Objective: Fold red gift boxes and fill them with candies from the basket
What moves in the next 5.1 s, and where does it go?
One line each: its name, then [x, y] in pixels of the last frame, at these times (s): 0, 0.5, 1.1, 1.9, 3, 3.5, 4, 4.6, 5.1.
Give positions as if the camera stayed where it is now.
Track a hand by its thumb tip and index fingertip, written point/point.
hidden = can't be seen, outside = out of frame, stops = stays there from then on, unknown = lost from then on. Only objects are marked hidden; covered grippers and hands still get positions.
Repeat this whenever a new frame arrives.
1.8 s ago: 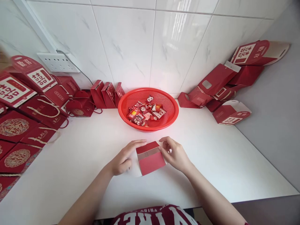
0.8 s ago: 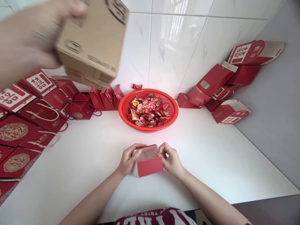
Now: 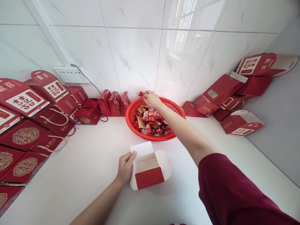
red gift box with arched flaps: [148, 169] [148, 171] [152, 180] [154, 169] [153, 153] stops
pink candy packet: hidden hidden hidden hidden [150, 126] [156, 115] [160, 111] [155, 116] [156, 111]
left hand: [136, 151]/[137, 162] [136, 153]/[137, 164] [141, 157]/[139, 167] [156, 190]/[153, 153] [150, 165]/[147, 139] [151, 164]/[147, 139] [150, 167]/[147, 140] [152, 166]/[148, 140] [151, 164]/[148, 139]
right hand: [145, 99]/[143, 98] [144, 91]/[142, 92] [164, 198]/[153, 158] [160, 187]/[154, 149] [149, 127]/[156, 130] [159, 112]/[160, 111] [159, 114]/[159, 108] [155, 120]/[155, 105] [164, 112]/[161, 110]

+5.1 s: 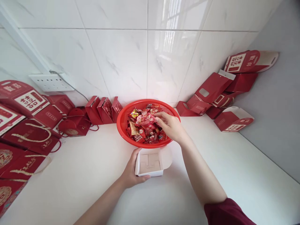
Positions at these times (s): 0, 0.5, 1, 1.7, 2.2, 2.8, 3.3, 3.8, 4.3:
dark red square candy packet: hidden hidden [157, 130] [155, 164] stops
orange-red candy packet: hidden hidden hidden hidden hidden [156, 129] [156, 125] [155, 144] [145, 167]
right hand: [158, 117]/[155, 115] [152, 144]/[150, 141] [153, 135]/[148, 136] [166, 124]/[160, 126] [159, 137]/[156, 130] [159, 130]/[153, 124] [158, 124]/[158, 121] [156, 133]/[150, 136] [155, 135]/[156, 141]

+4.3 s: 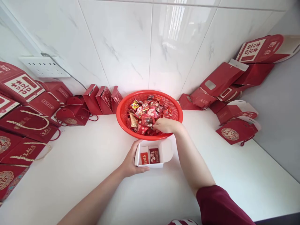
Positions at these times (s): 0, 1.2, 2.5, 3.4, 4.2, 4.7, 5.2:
red gift box with arched flaps: [150, 154] [150, 153] [150, 154] [151, 157] [151, 180] [151, 187] [151, 184]
red candy with white label: hidden hidden [153, 127] [146, 161] [146, 161] hidden hidden
left hand: [149, 170]/[143, 140] [149, 169]/[144, 140] [149, 170]/[144, 140] [149, 176]/[143, 142] [133, 178]/[140, 156] [140, 174]/[145, 162] [159, 196]/[153, 167]
right hand: [155, 127]/[155, 134] [151, 129]/[154, 131] [158, 121]/[150, 127] [156, 118]/[152, 117] [171, 174]/[161, 152] [159, 179]/[155, 174] [157, 173]/[152, 161]

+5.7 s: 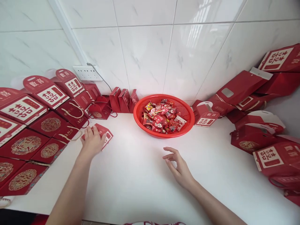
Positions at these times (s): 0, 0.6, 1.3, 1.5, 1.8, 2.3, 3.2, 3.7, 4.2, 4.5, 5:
red gift box with arched flaps: [103, 136] [96, 121] [94, 120] [85, 118] [90, 118] stops
red gift box with cord handles: [206, 116] [206, 116] [206, 116] [206, 116] [206, 116] [206, 116] [216, 128] [152, 170] [148, 167] [144, 168] [137, 170]
left hand: [105, 133]/[95, 126] [99, 115]/[87, 112] [99, 114]/[83, 111] [104, 113]/[88, 104] [144, 124]/[145, 115] [152, 132]/[152, 131] [152, 130]/[152, 126] [154, 155]/[159, 156] [142, 166]/[147, 165] [135, 165]/[134, 169] [118, 167]/[129, 168]

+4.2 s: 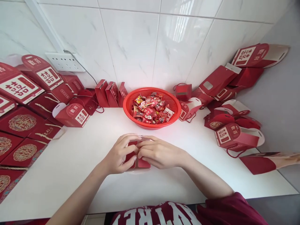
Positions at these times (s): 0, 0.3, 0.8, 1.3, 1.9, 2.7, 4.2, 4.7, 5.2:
red gift box with cord handles: [139, 156] [136, 158] [129, 161] [145, 152] [148, 148] [152, 154] [150, 141] stops
left hand: [134, 156]/[139, 154] [127, 156]/[126, 160] [109, 160]/[120, 160] [133, 151]/[137, 155] [147, 161]/[148, 154] [152, 166]/[149, 141] [149, 152]/[145, 127] [147, 155]/[144, 129] [147, 155]/[144, 129]
right hand: [143, 158]/[140, 161] [148, 158]/[147, 157] [147, 158]/[142, 165] [159, 153]/[156, 158] [155, 160]/[155, 160] [157, 142]/[154, 138] [151, 112]/[146, 104] [155, 111]/[155, 107] [156, 108]/[157, 108]

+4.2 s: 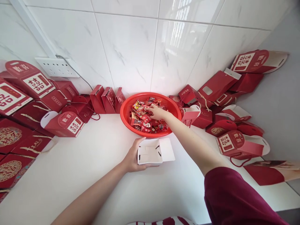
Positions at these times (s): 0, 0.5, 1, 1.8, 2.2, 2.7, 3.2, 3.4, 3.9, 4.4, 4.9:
red and black candy: hidden hidden [158, 120] [155, 138] [147, 152] stops
small red and gold candy: hidden hidden hidden hidden hidden hidden [157, 124] [157, 124] [157, 128] [148, 147] [148, 147]
right hand: [150, 119]/[145, 110] [155, 119]/[155, 115] [156, 117]/[157, 116] [156, 134]/[147, 129] [162, 122]/[159, 126] [157, 133]/[158, 131] [155, 125]/[149, 120] [156, 127]/[149, 120] [156, 129]/[148, 123] [163, 124]/[159, 129] [155, 132]/[153, 134]

